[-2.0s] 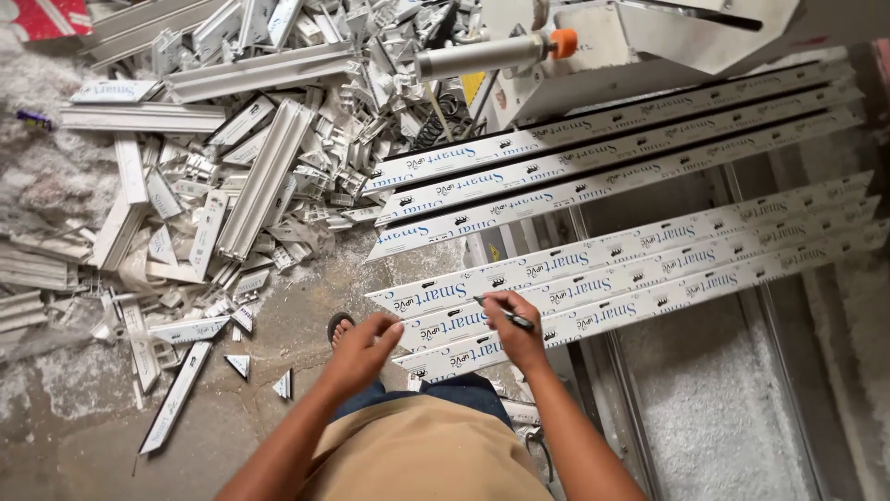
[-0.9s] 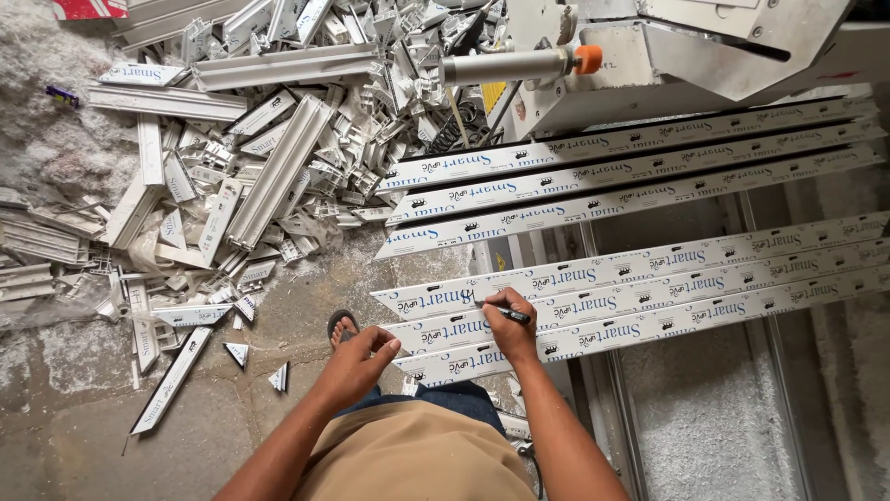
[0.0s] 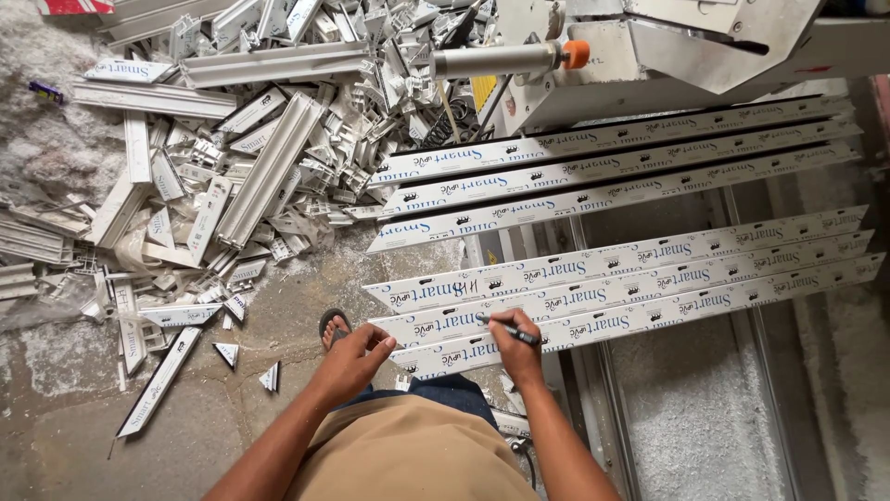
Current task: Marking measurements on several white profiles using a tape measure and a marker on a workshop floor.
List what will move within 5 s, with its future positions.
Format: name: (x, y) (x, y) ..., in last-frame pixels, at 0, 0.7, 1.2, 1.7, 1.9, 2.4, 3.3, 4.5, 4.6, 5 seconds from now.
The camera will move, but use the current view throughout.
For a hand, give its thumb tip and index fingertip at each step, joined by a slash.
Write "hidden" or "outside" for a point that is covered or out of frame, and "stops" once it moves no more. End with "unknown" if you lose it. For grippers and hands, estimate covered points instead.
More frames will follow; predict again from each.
black marker pen: (512, 330) (503, 328) (514, 324) (523, 328) (518, 345) (480, 354) (501, 350) (531, 344) (536, 347) (513, 351)
right hand: (495, 323)/(493, 320) (482, 319)/(483, 314) (496, 314)/(498, 310) (502, 321)/(502, 317) (500, 339)/(499, 336) (459, 351)/(460, 343) (480, 344)/(483, 339) (510, 339)/(512, 336) (515, 339)/(516, 335) (493, 344)/(494, 337)

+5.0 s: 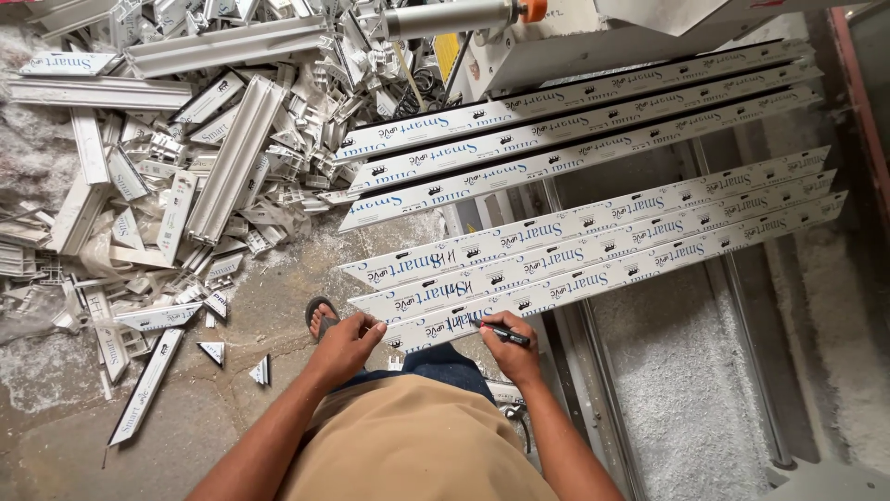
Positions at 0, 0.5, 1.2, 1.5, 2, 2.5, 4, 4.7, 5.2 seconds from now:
black marker pen: (505, 334) (566, 356) (736, 308) (706, 272) (761, 218) (793, 190) (791, 205) (788, 210) (796, 204)
left hand: (383, 326)/(374, 328) (414, 341)/(402, 341) (620, 299)/(595, 266) (663, 236)/(649, 184) (699, 237)/(678, 181) (679, 249)/(663, 198) (651, 242)/(633, 197) (648, 248)/(624, 201) (656, 248)/(637, 203)
right hand: (485, 329)/(486, 322) (544, 342)/(545, 337) (730, 288)/(730, 279) (706, 254)/(722, 261) (778, 224)/(757, 214) (762, 183)/(772, 177) (764, 198)/(774, 193) (760, 201)/(767, 199) (770, 192)/(778, 189)

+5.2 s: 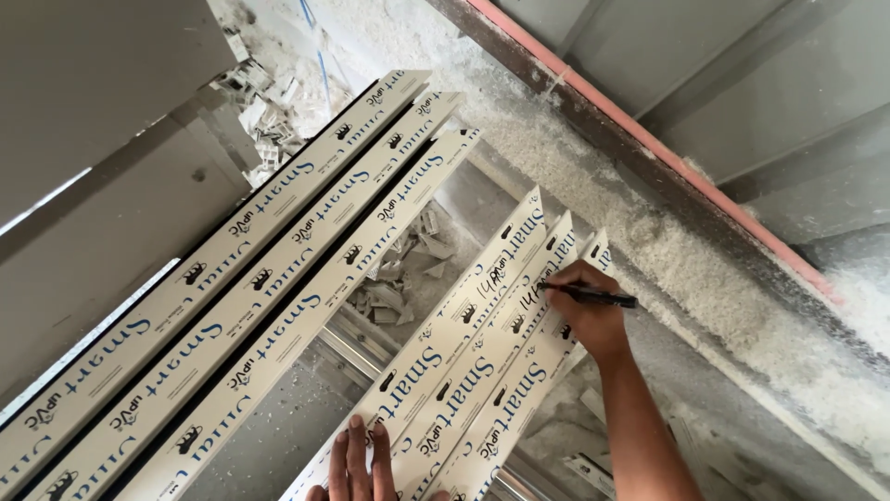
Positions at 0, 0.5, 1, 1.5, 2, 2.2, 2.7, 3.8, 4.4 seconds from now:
black marker pen: (591, 294) (606, 307) (619, 304) (635, 302) (679, 342) (614, 485) outside hidden hidden
left hand: (433, 485)/(377, 429) (414, 479)/(358, 429) (417, 487)/(363, 433) (406, 472)/(365, 432) (417, 478)/(361, 420) (424, 456)/(365, 388) outside outside outside
right hand: (549, 293)/(552, 287) (564, 315)/(566, 303) (575, 314)/(580, 306) (591, 310)/(593, 306) (616, 321)/(625, 315) (566, 426)/(569, 413) outside outside outside

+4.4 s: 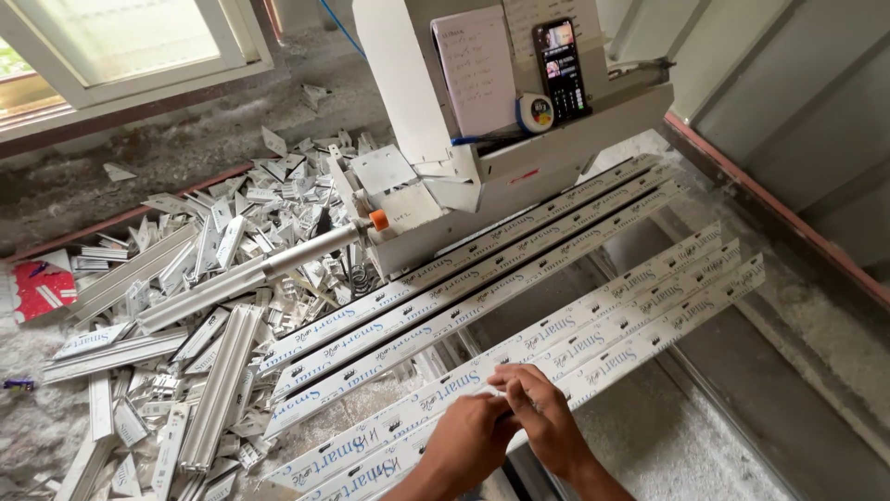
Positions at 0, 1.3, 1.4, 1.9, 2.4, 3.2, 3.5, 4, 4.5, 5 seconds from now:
white mitre-cut uPVC profile: (573, 388) (542, 438) (527, 441) (534, 398) (525, 405) (512, 374) (497, 366) (507, 384) (556, 423) (516, 461)
white mitre-cut uPVC profile: (548, 365) (548, 365) (548, 365) (548, 365) (548, 365) (512, 386) (500, 380) (509, 402) (581, 450) (538, 475)
white mitre-cut uPVC profile: (527, 345) (527, 345) (527, 345) (527, 345) (527, 345) (527, 345) (500, 384) (512, 409) (594, 466) (551, 493)
left hand: (517, 424)/(517, 420) outside outside outside outside/(321, 500) outside/(308, 468) outside/(304, 462) outside/(308, 482) unknown
right hand: (514, 380)/(493, 384) (553, 435)/(540, 431) (550, 435)/(542, 431) (554, 394)/(545, 395) (547, 387)/(533, 385) (544, 353)/(531, 354) (526, 344)/(528, 353) (536, 368)/(524, 363) (560, 409)/(608, 450) outside

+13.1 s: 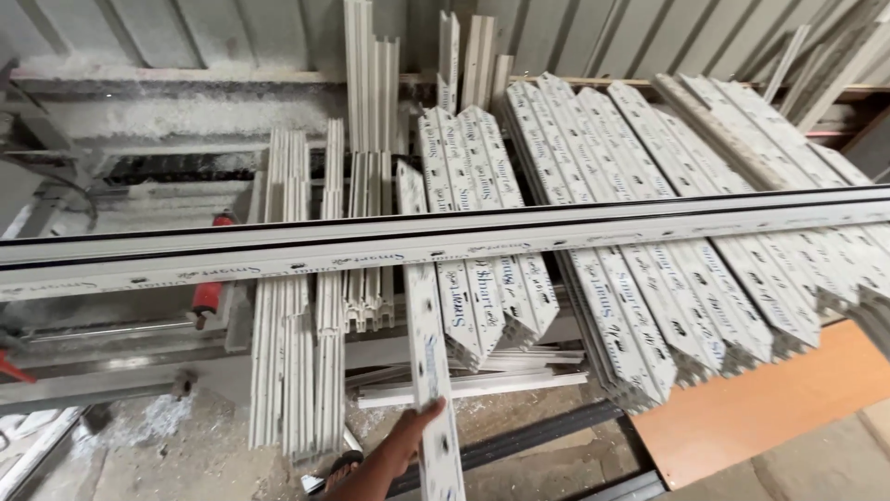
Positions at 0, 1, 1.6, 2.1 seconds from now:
white mitre-cut uPVC profile: (427, 348) (440, 305) (441, 281) (441, 281)
white mitre-cut uPVC profile: (421, 351) (433, 309) (432, 287) (432, 287)
white mitre-cut uPVC profile: (416, 354) (427, 314) (425, 292) (425, 292)
left hand: (440, 405)/(436, 420) (366, 481)/(365, 466) (341, 440)/(324, 444) (313, 439)/(314, 450)

